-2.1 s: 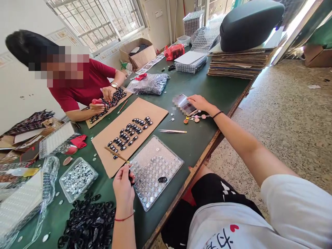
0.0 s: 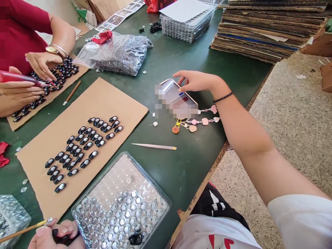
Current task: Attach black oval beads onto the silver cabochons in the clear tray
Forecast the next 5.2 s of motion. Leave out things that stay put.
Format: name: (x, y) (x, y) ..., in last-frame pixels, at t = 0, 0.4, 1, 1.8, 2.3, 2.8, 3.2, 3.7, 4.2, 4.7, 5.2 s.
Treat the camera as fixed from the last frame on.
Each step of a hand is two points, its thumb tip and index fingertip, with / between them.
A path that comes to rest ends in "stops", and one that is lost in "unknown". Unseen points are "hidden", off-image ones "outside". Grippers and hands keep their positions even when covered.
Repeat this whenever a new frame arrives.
wooden pick-up stick: hidden (21, 232) outside outside (76, 225) (70, 233) (76, 247) outside (85, 247) (72, 222) (77, 199)
black oval bead: hidden hidden hidden hidden hidden (89, 230) (94, 228) (91, 232) (90, 233) (82, 238) (83, 222)
right hand: (179, 91)/(172, 78) (180, 81)/(175, 74) (180, 65)/(171, 67) outside outside/(82, 224) outside/(73, 237) outside/(81, 247) outside outside (76, 237)/(86, 228) (91, 215)/(77, 211)

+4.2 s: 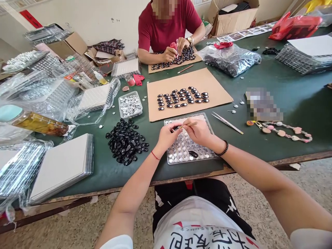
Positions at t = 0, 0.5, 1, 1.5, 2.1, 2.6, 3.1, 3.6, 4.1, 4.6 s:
wooden pick-up stick: (189, 124) (184, 114) (188, 108) (203, 82) (203, 93) (193, 120) (196, 118) (204, 112) (194, 124) (193, 122)
black oval bead: (176, 128) (176, 126) (182, 119) (201, 91) hidden hidden hidden hidden hidden hidden
left hand: (183, 129)/(183, 125) (183, 128)/(182, 123) (181, 127)/(180, 118) (164, 122)/(163, 121) (156, 115)/(155, 114) (147, 120)/(143, 119) unknown
right hand: (185, 127)/(184, 130) (182, 120)/(184, 122) (186, 119)/(182, 113) (201, 85)/(202, 86) (199, 90)/(195, 101) (188, 121)/(193, 127) (190, 119)/(189, 122) (198, 111)/(195, 115) (188, 125)/(186, 124) (189, 123)/(186, 123)

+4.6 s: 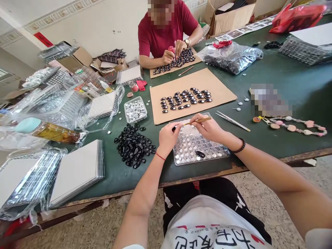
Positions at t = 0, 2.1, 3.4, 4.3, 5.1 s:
wooden pick-up stick: (198, 121) (212, 100) (208, 118) (202, 127) (196, 119)
left hand: (181, 124)/(182, 123) (145, 106)/(144, 106) (190, 130)/(189, 134) (191, 133)/(189, 128) (190, 132)/(188, 126)
right hand: (193, 122)/(191, 123) (204, 101)/(202, 104) (193, 123)/(194, 124) (192, 130)/(191, 131) (191, 120)/(193, 125)

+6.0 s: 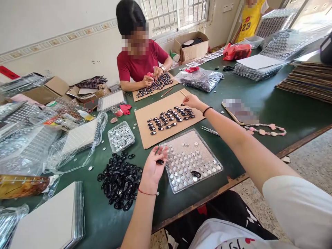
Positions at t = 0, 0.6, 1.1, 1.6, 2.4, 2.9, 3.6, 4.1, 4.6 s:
wooden pick-up stick: (185, 96) (192, 105) (189, 132) (186, 142) (191, 135) (196, 132) (189, 146) (189, 150) (188, 130)
left hand: (164, 155)/(159, 147) (163, 146)/(170, 149) (169, 147)/(170, 151) (177, 151)/(179, 147) (178, 151)/(179, 148) (156, 143)/(160, 148) (183, 155)/(182, 150) (182, 153)/(182, 149) (183, 153)/(177, 143)
right hand: (184, 105)/(184, 104) (188, 103)/(185, 115) (180, 136)/(181, 139) (179, 147)/(181, 152) (183, 139)/(181, 144) (189, 133)/(185, 139) (182, 152)/(182, 154) (181, 154)/(182, 155) unknown

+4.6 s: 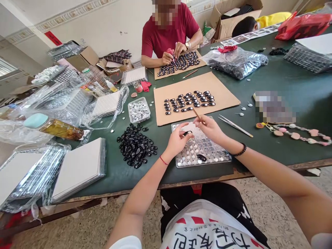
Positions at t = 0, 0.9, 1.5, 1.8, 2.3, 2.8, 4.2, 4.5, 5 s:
wooden pick-up stick: (204, 115) (209, 88) (207, 81) (199, 116) (204, 119) (219, 110) (201, 132) (201, 134) (197, 118)
black oval bead: (187, 133) (206, 92) hidden hidden hidden hidden hidden hidden hidden
left hand: (193, 134)/(189, 125) (153, 123)/(152, 121) (171, 123)/(171, 125) (176, 125)/(175, 126) (187, 129)/(185, 126) (150, 114)/(155, 116) (191, 136)/(189, 131) (189, 134)/(188, 130) (191, 135)/(191, 131)

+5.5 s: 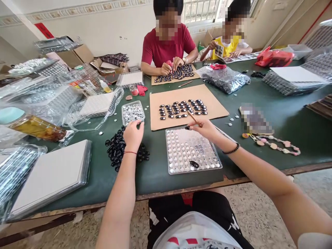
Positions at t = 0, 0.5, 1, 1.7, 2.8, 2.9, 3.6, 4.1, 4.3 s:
wooden pick-up stick: (195, 119) (200, 89) (197, 91) (190, 125) (192, 118) (192, 117) (194, 131) stops
black oval bead: (188, 128) (198, 96) hidden hidden hidden hidden hidden hidden hidden
left hand: (146, 124)/(146, 123) (137, 127)/(138, 126) (136, 130)/(136, 130) (173, 133)/(173, 133) unknown
right hand: (191, 126)/(189, 125) (198, 97)/(198, 96) (194, 94)/(192, 101) (183, 126)/(181, 129) (187, 117)/(187, 122) (186, 118)/(186, 121) (188, 132)/(184, 135) (187, 134)/(185, 138) (186, 135)/(184, 138)

